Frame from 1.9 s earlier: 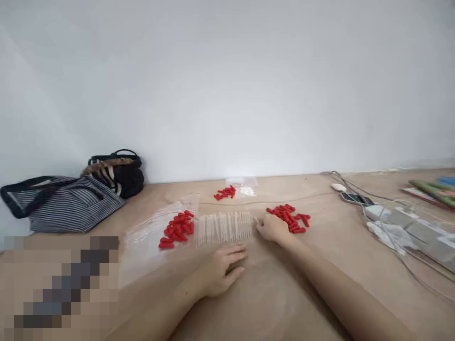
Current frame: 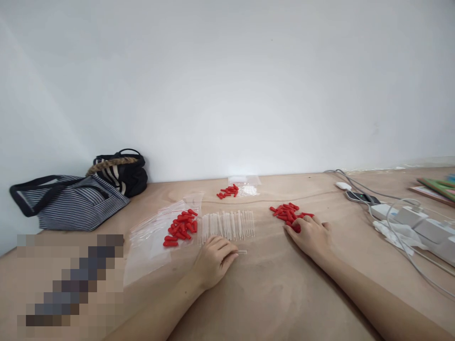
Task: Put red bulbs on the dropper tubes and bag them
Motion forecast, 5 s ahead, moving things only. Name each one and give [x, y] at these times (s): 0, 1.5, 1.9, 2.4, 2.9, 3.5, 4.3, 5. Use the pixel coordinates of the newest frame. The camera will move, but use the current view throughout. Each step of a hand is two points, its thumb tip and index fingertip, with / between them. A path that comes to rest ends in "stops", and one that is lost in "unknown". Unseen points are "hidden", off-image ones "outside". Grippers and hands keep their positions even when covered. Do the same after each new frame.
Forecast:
clear glass dropper tube: [237, 251] [237, 250] [237, 250] [242, 243] [241, 243] [242, 245] stops
red rubber bulb: [296, 227] [265, 245] [264, 245] [257, 232] [255, 243] stops
left hand: [236, 253]/[238, 256] [236, 253]/[238, 255] [236, 252]/[237, 254] [241, 244]/[243, 246] [239, 245]/[241, 247] [239, 246]/[243, 246] [241, 250]/[244, 251] [240, 249]/[244, 250]
right hand: [288, 225]/[294, 230] [269, 249]/[260, 247] [266, 248]/[261, 246] [258, 235]/[254, 234] [254, 246]/[251, 245] [254, 247]/[252, 248] [252, 250]/[253, 253] [249, 251]/[250, 251]

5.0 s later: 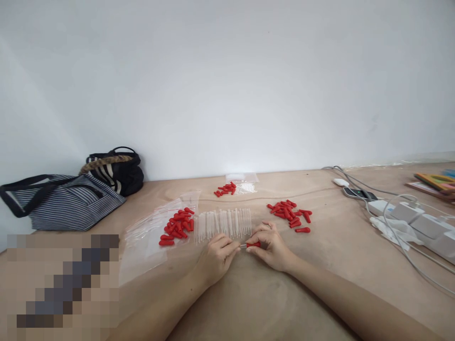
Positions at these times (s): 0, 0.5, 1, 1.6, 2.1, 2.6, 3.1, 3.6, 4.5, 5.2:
clear glass dropper tube: [240, 245] [241, 246] [241, 246] [242, 242] [242, 237] [260, 222] [264, 220] stops
red rubber bulb: [253, 244] [254, 246] [253, 245] [254, 240] [252, 224] [257, 205] [262, 206] stops
red rubber bulb: [303, 229] [303, 229] [303, 229] [303, 229] [303, 229] [303, 229] [302, 229] [301, 228] [260, 237] [256, 248]
left hand: [238, 248]/[241, 249] [237, 246]/[240, 249] [238, 246]/[242, 250] [238, 243]/[243, 246] [241, 242]/[244, 242] [233, 244]/[235, 247] [228, 236]/[227, 239] [233, 218]/[228, 218] [232, 247]/[236, 248] [232, 249]/[240, 250]
right hand: [247, 249]/[248, 249] [249, 247]/[248, 248] [248, 249]/[247, 246] [248, 248]/[248, 240] [247, 228]/[246, 231] [255, 207]/[258, 207] [286, 222]/[287, 224] [300, 228]/[298, 228] [258, 240]/[255, 240] [253, 253]/[253, 253]

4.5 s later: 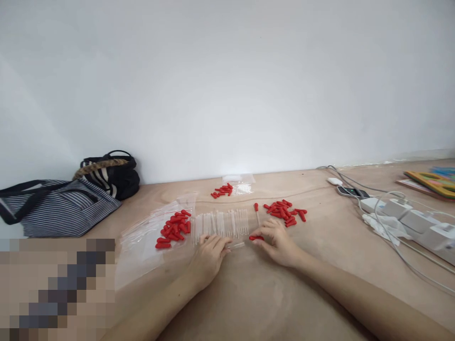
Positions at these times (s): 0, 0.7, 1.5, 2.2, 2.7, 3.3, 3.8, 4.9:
clear glass dropper tube: [235, 245] [238, 251] [239, 251] [239, 252] [239, 250] [250, 237] [254, 223] [254, 223]
red rubber bulb: [255, 238] [252, 248] [254, 249] [254, 250] [253, 247] [258, 212] [248, 207] [248, 207]
left hand: [228, 249]/[233, 249] [229, 250]/[237, 251] [232, 253]/[237, 256] [233, 253]/[238, 256] [234, 253]/[239, 254] [231, 245]/[233, 243] [219, 218]/[213, 222] [221, 219]/[217, 225]
right hand: [254, 241]/[252, 241] [250, 254]/[250, 254] [247, 256]/[249, 257] [245, 256]/[247, 257] [248, 254]/[248, 253] [254, 218]/[255, 214] [260, 209]/[263, 210] [295, 225]/[291, 226]

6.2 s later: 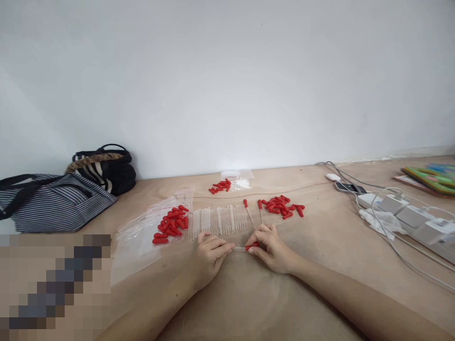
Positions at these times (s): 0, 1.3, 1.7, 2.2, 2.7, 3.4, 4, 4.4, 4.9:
right hand: [250, 250]/[250, 252] [247, 249]/[250, 252] [246, 250]/[250, 253] [245, 249]/[252, 251] [247, 254]/[252, 254] [245, 249]/[247, 250] [243, 244]/[247, 246] [245, 246]/[239, 246] [248, 252]/[245, 250]

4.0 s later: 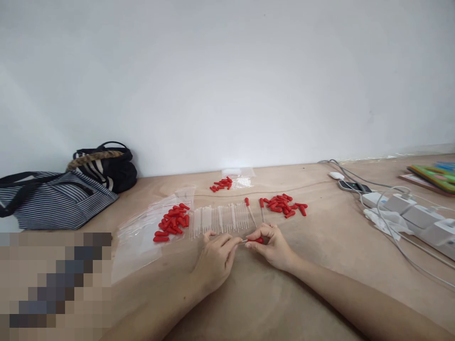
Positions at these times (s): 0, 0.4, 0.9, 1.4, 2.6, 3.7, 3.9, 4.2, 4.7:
clear glass dropper tube: [242, 241] [240, 244] [242, 246] [241, 245] [239, 242] [256, 216] stops
red rubber bulb: [255, 240] [253, 243] [253, 246] [253, 245] [250, 240] [252, 201] stops
left hand: [235, 244]/[243, 245] [236, 244]/[239, 248] [237, 246]/[242, 249] [238, 246]/[243, 249] [235, 244]/[241, 245] [234, 248]/[238, 248] [226, 240]/[226, 243] [221, 219]/[215, 220] [220, 214]/[217, 219]
right hand: [245, 243]/[248, 245] [246, 246]/[240, 246] [250, 251]/[247, 249] [244, 250]/[243, 251] [248, 249]/[246, 242] [254, 196]/[255, 196] [273, 195]/[273, 197] [278, 211]/[279, 210] [278, 210]/[280, 212]

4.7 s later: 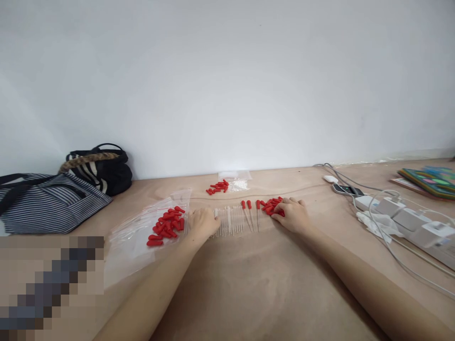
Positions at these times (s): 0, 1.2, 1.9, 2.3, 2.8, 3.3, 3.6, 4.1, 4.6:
clear glass dropper tube: [215, 217] [236, 256] [236, 253] [237, 252] [237, 252] [238, 252] [237, 251] [238, 246] [255, 217]
red rubber bulb: [278, 211] [253, 248] [250, 252] [250, 252] [250, 250] [251, 249] [250, 248] [250, 237] [256, 197]
left hand: [216, 217]/[212, 223] [230, 255]/[231, 258] [231, 251]/[235, 257] [231, 252]/[236, 258] [231, 252]/[237, 257] [233, 252]/[239, 256] [233, 252]/[238, 257] [235, 248]/[242, 253] [217, 237]/[219, 239]
right hand: [274, 214]/[276, 215] [251, 252]/[250, 252] [247, 254]/[246, 256] [245, 255]/[245, 257] [244, 256]/[241, 255] [243, 255]/[242, 252] [241, 257]/[241, 254] [245, 246]/[243, 238] [253, 201]/[256, 199]

